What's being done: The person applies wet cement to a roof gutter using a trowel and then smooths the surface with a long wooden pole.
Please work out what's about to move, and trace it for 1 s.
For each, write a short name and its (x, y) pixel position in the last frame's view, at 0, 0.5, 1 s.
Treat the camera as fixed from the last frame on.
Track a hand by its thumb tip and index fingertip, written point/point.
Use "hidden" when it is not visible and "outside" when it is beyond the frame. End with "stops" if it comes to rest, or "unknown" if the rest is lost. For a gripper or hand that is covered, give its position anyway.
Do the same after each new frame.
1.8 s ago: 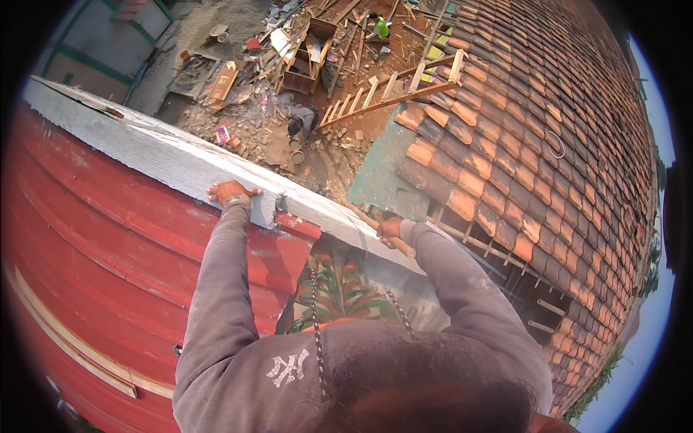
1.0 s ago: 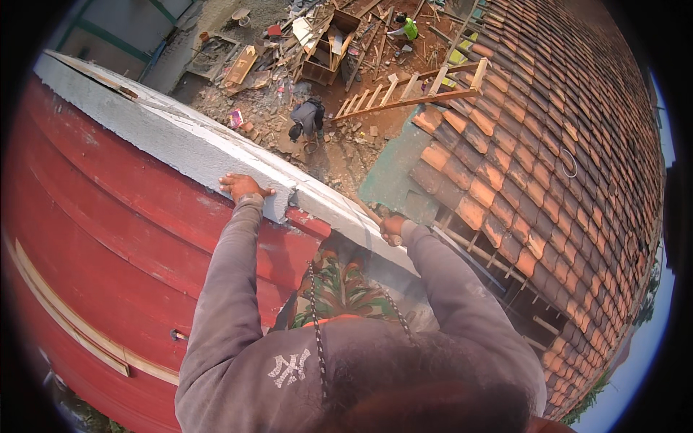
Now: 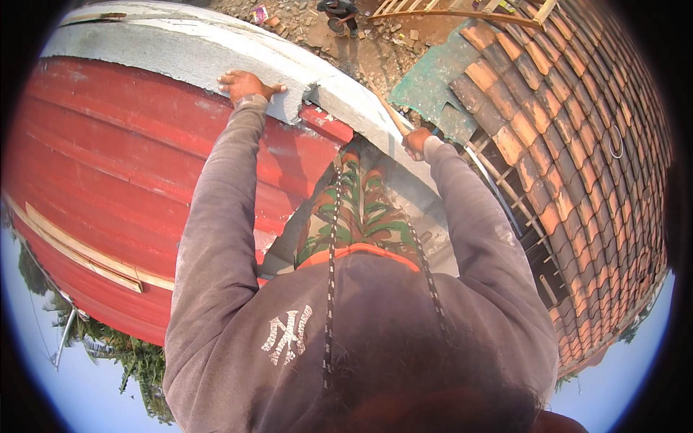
long wooden pole: (392, 115) (381, 100) (380, 96)
right hand: (403, 142)/(406, 148) (396, 135)/(398, 140) (396, 130)/(398, 133)

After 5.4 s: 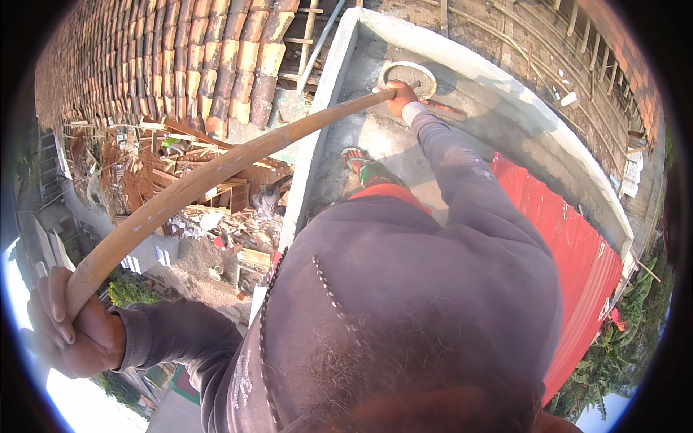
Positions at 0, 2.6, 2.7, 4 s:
long wooden pole: (233, 162) (191, 283) (193, 283) (234, 250)
left hand: (40, 327)/(55, 350) (215, 236)/(221, 241) (215, 237)/(221, 242) (248, 227)/(245, 229)
right hand: (376, 92)/(390, 96) (128, 344)/(140, 338) (135, 339)/(146, 333) (223, 275)/(222, 274)

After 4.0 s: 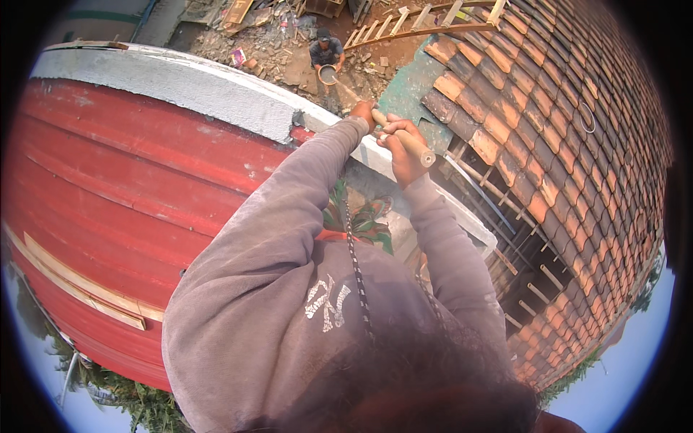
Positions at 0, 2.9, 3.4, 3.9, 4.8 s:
long wooden pole: (379, 117) (510, 337) (466, 316) (472, 363) (338, 409)
orange bucket with wire handle: (328, 75) (450, 264) (406, 294) (392, 323) (362, 287)
right hand: (386, 138)/(386, 132) (491, 337)/(485, 334) (444, 327)/(429, 328) (404, 309)/(395, 310) (364, 390)/(359, 381)

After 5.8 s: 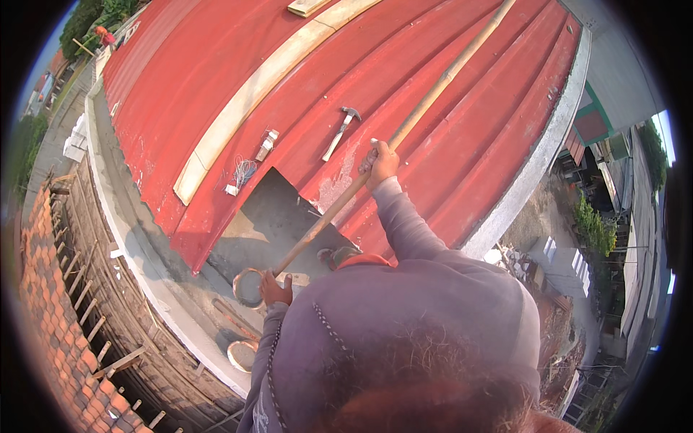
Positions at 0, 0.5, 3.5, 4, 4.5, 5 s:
long wooden pole: (406, 128) (411, 132) (377, 140) stops
left hand: (289, 278)/(270, 270) (298, 259)/(290, 254) unknown
right hand: (374, 142)/(379, 155) (395, 135)/(399, 143) (213, 288)/(213, 275) (323, 314)/(327, 311) (293, 329)/(297, 329) (240, 297)/(246, 295)

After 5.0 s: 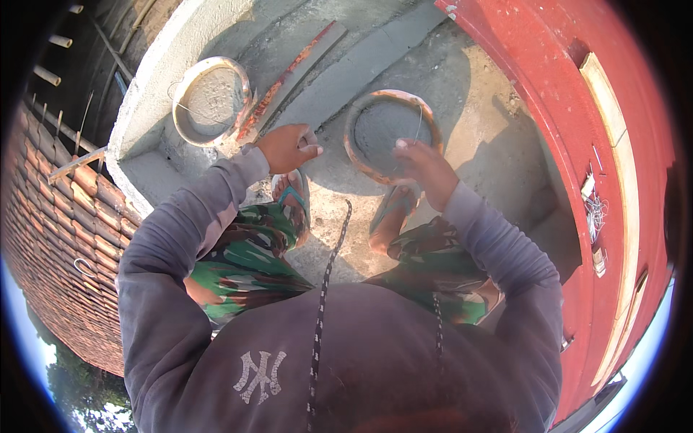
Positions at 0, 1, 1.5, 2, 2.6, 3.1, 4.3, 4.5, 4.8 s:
orange bucket with wire handle: (392, 135) (391, 151) (415, 124) (419, 122) (425, 127) stops
left hand: (318, 149)/(308, 144) (325, 122)/(314, 123) (315, 101)/(306, 103) (362, 127)/(357, 122) (351, 126)/(348, 122) (352, 125)/(349, 121) (363, 130)/(360, 126) (359, 127)/(358, 122) (354, 124)/(354, 116)
right hand: (406, 144)/(398, 149) (415, 152)/(432, 163) (432, 130)/(442, 145) (470, 99)/(471, 109) (455, 113)/(460, 120) (410, 152)/(424, 157) (411, 158)/(430, 159) (419, 149)/(438, 152) (424, 145)/(439, 151)

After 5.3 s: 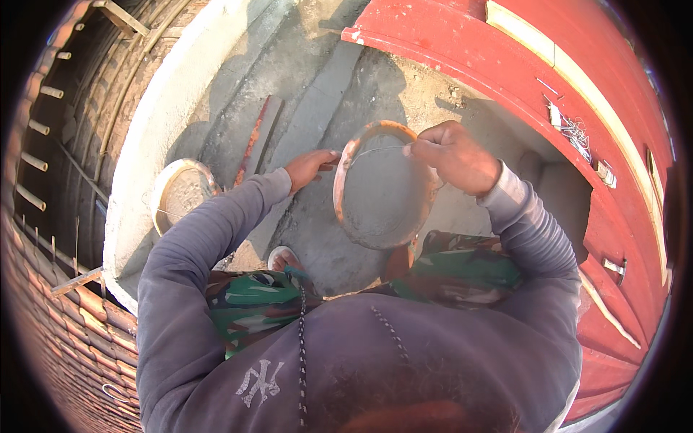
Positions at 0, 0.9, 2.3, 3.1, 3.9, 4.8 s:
orange bucket with wire handle: (384, 186) (403, 121) (494, 155) (514, 185) (490, 213) (374, 176)
left hand: (336, 155)/(343, 158) (368, 117)/(389, 134) (485, 173)/(480, 134) (508, 195)/(512, 162) (480, 212)/(477, 188) (308, 158)/(316, 171)
right hand: (413, 150)/(423, 163) (431, 90)/(441, 94) (517, 175)/(509, 170) (524, 207)/(519, 197) (505, 237)/(500, 236) (404, 186)/(412, 174)

